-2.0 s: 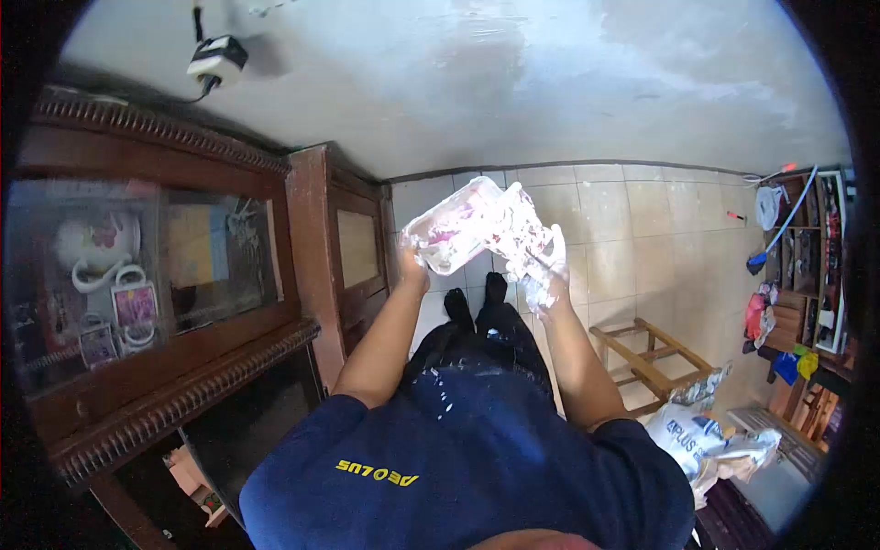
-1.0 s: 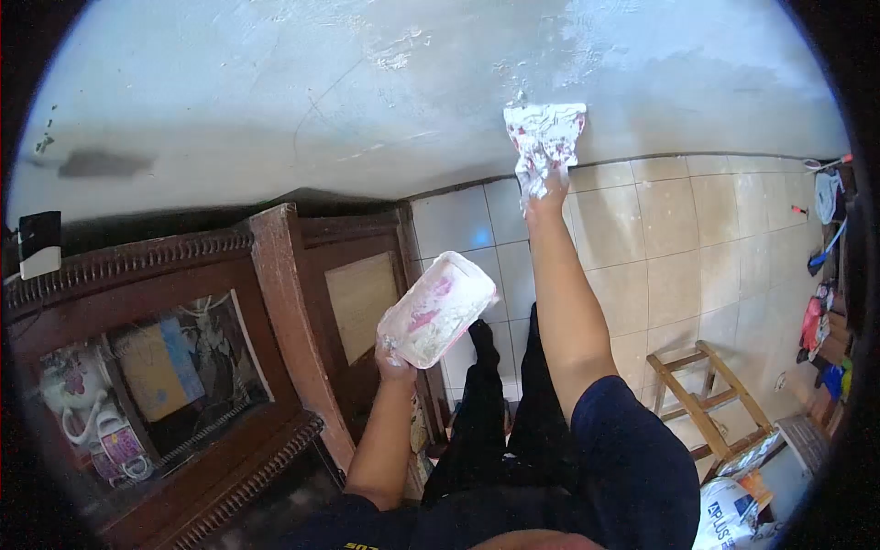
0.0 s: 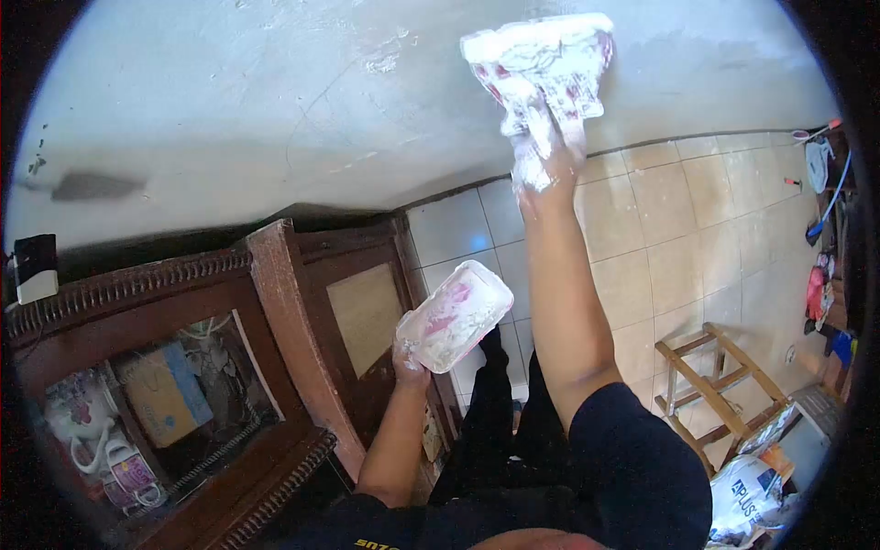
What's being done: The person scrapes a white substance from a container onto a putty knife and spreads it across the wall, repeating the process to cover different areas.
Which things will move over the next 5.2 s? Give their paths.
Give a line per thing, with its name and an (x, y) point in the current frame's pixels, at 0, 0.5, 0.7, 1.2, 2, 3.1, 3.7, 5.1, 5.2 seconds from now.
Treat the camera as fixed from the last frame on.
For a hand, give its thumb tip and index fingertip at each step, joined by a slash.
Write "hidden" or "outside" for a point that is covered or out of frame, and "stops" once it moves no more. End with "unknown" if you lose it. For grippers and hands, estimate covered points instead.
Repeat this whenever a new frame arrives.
putty-coated rectangular plastic container: (455, 316) (451, 322) (455, 320) (450, 325) (407, 348) (372, 391) (364, 412) (380, 402) (381, 403)
wide putty-covered putty knife: (539, 65) (544, 156) (531, 138) (469, 109) (395, 92) outside hidden (420, 168) (413, 190)
left hand: (404, 335)/(417, 314) (400, 338)/(413, 319) (401, 337)/(415, 318) (392, 347)/(407, 324) (353, 370)/(367, 345) (318, 408)/(333, 383) (312, 430)/(325, 402) (321, 421)/(339, 390) (321, 417)/(336, 392)
right hand: (532, 105)/(546, 85) (546, 180)/(543, 168) (535, 162)/(523, 147) (479, 144)/(484, 109) (375, 149)/(407, 99) outside unknown

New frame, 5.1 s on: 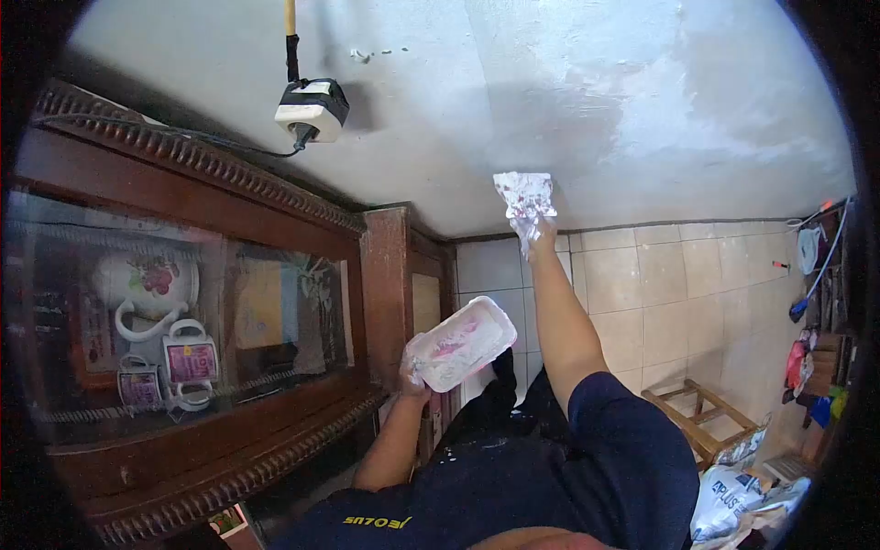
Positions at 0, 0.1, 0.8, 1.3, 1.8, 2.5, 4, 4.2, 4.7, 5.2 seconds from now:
putty-coated rectangular plastic container: (462, 344) (464, 343) (482, 285) (505, 246) (478, 278) (457, 292) (478, 275) (503, 238) (519, 256) (493, 249)
wide putty-covered putty knife: (525, 195) (529, 203) (567, 303) outside (552, 28) outside (675, 64) (599, 189) (583, 273) (591, 230)
left hand: (411, 353)/(426, 335) (413, 350)/(426, 335) (432, 301)/(456, 282) (448, 281)/(467, 255) (422, 309)/(439, 286) (402, 315)/(423, 295) (413, 294)/(436, 272) (434, 262)/(458, 239) (461, 267)/(483, 252) (439, 269)/(461, 251)
right hand: (530, 208)/(530, 199) (536, 221)/(533, 208) (594, 318)/(596, 291) (650, 37)/(640, 23) (571, 59)/(569, 56) (596, 16)/(589, 11) (689, 118)/(666, 93) (622, 221)/(618, 191) (611, 279)/(637, 237) (632, 239)/(605, 217)

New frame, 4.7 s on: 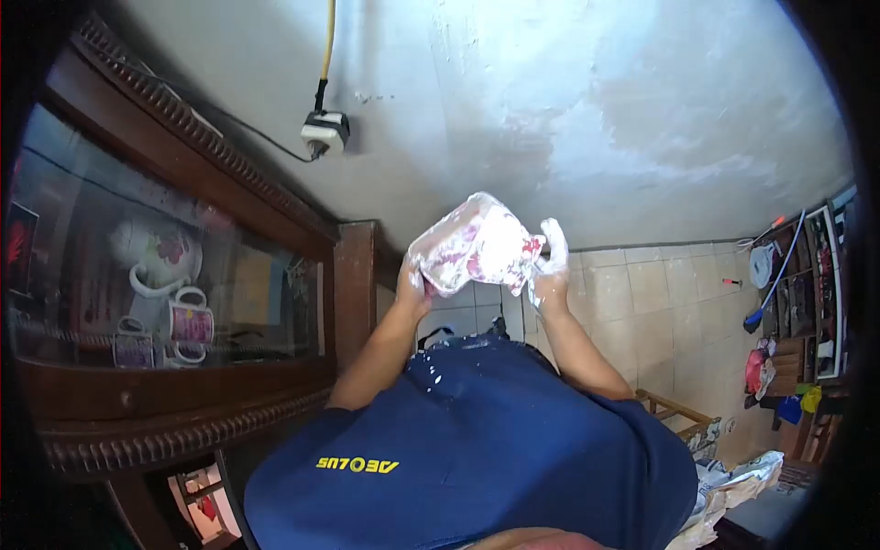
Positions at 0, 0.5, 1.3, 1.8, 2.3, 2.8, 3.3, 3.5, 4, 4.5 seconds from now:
putty-coated rectangular plastic container: (461, 245) (441, 238) (438, 264) (441, 264) (435, 265) (439, 266) (437, 269) (439, 267) (442, 262) (463, 251)
wide putty-covered putty knife: (505, 250) (510, 222) (557, 105) (545, 92) (565, 15) (538, 150) (531, 119) (536, 154) (599, 29) (598, 8)
left hand: (418, 251)/(435, 243) (403, 251)/(419, 240) (396, 273)/(411, 263) (400, 273)/(416, 264) (394, 277)/(409, 265) (398, 274)/(413, 264) (400, 279)/(412, 268) (401, 278)/(413, 266) (401, 272)/(415, 261) (417, 257)/(433, 249)
right hand: (525, 253)/(544, 225) (540, 226)/(522, 215) (570, 119)/(569, 110) (561, 113)/(556, 111) (582, 48)/(579, 41) (555, 162)/(551, 157) (544, 135)/(541, 134) (554, 161)/(550, 155) (618, 58)/(612, 52) (620, 42)/(612, 31)

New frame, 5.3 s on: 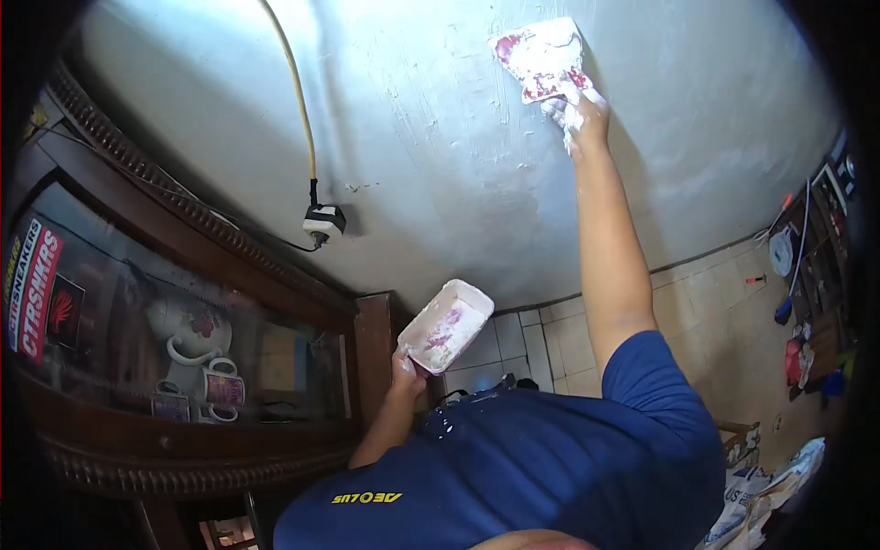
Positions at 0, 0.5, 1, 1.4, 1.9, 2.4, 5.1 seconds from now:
putty-coated rectangular plastic container: (445, 326) (445, 323) (459, 312) (499, 262) (506, 241) (496, 250) hidden
wide putty-covered putty knife: (543, 59) (572, 139) (549, 148) (569, 134) (554, 179) (497, 1) hidden
left hand: (408, 342)/(423, 330) (408, 336)/(423, 325) (422, 323)/(437, 313) (458, 279)/(473, 268) (465, 265)/(479, 252) (455, 273)/(469, 257) unknown
right hand: (566, 86)/(561, 80) (592, 157)/(586, 147) (571, 160)/(567, 156) (603, 156)/(591, 144) (595, 187)/(576, 170) outside unknown

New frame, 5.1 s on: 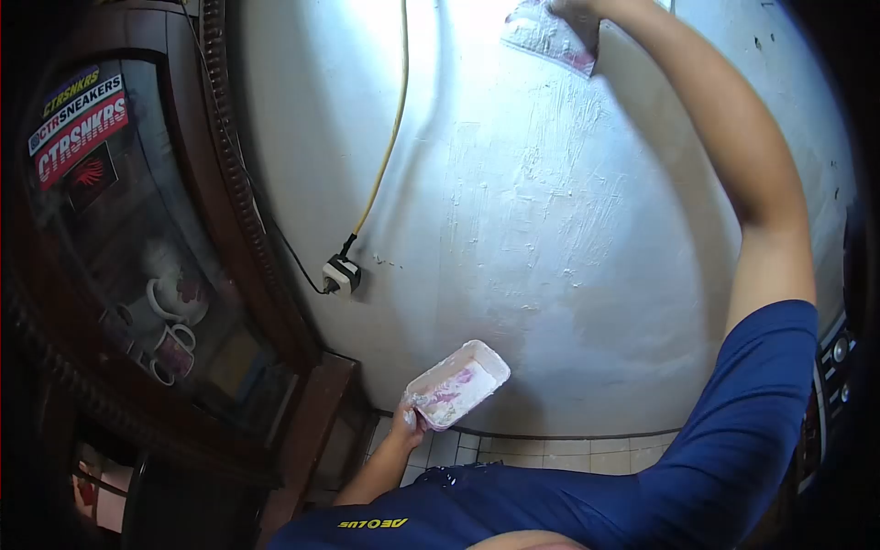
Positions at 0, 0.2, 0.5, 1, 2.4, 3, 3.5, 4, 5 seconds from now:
putty-coated rectangular plastic container: hidden (454, 385) (455, 385) (452, 386) (465, 375) (464, 388) (461, 387) (453, 394) (436, 384)
wide putty-covered putty knife: hidden (520, 28) (513, 146) (508, 99) (538, 373) (503, 405) (509, 420) (503, 388) (516, 399)

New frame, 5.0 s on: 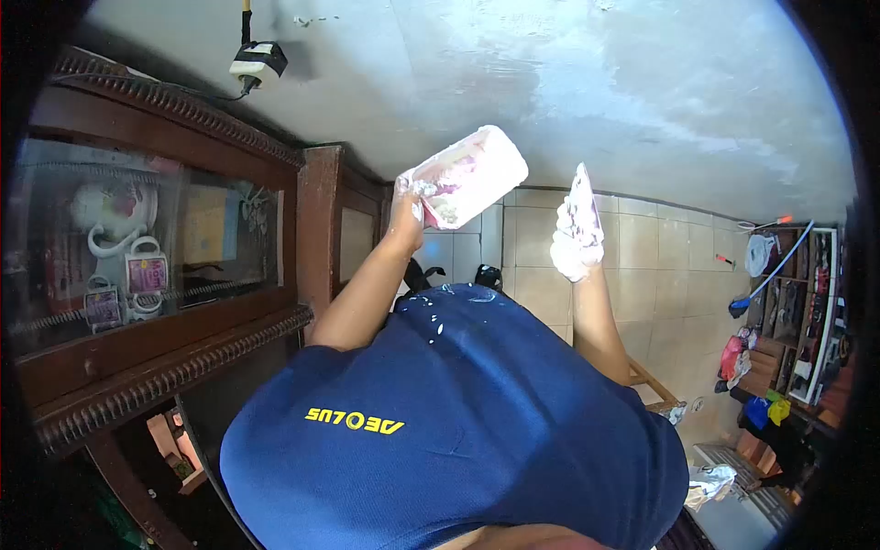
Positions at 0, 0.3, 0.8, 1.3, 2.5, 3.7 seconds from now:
putty-coated rectangular plastic container: (463, 177) (474, 181) (459, 187) (435, 148) (472, 181) (537, 183)
wide putty-covered putty knife: (583, 209) (582, 197) (515, 207) (551, 248) (548, 208) (584, 206)
left hand: (419, 180)/(428, 169) (429, 187)/(437, 174) (403, 187)/(427, 174) (388, 169)/(405, 154) (421, 175)/(437, 166) (490, 173)/(483, 149)
right hand: (594, 220)/(571, 205) (583, 192)/(574, 205) (535, 202)/(545, 195) (564, 239)/(566, 236) (560, 245)/(542, 223) (579, 178)/(580, 168)

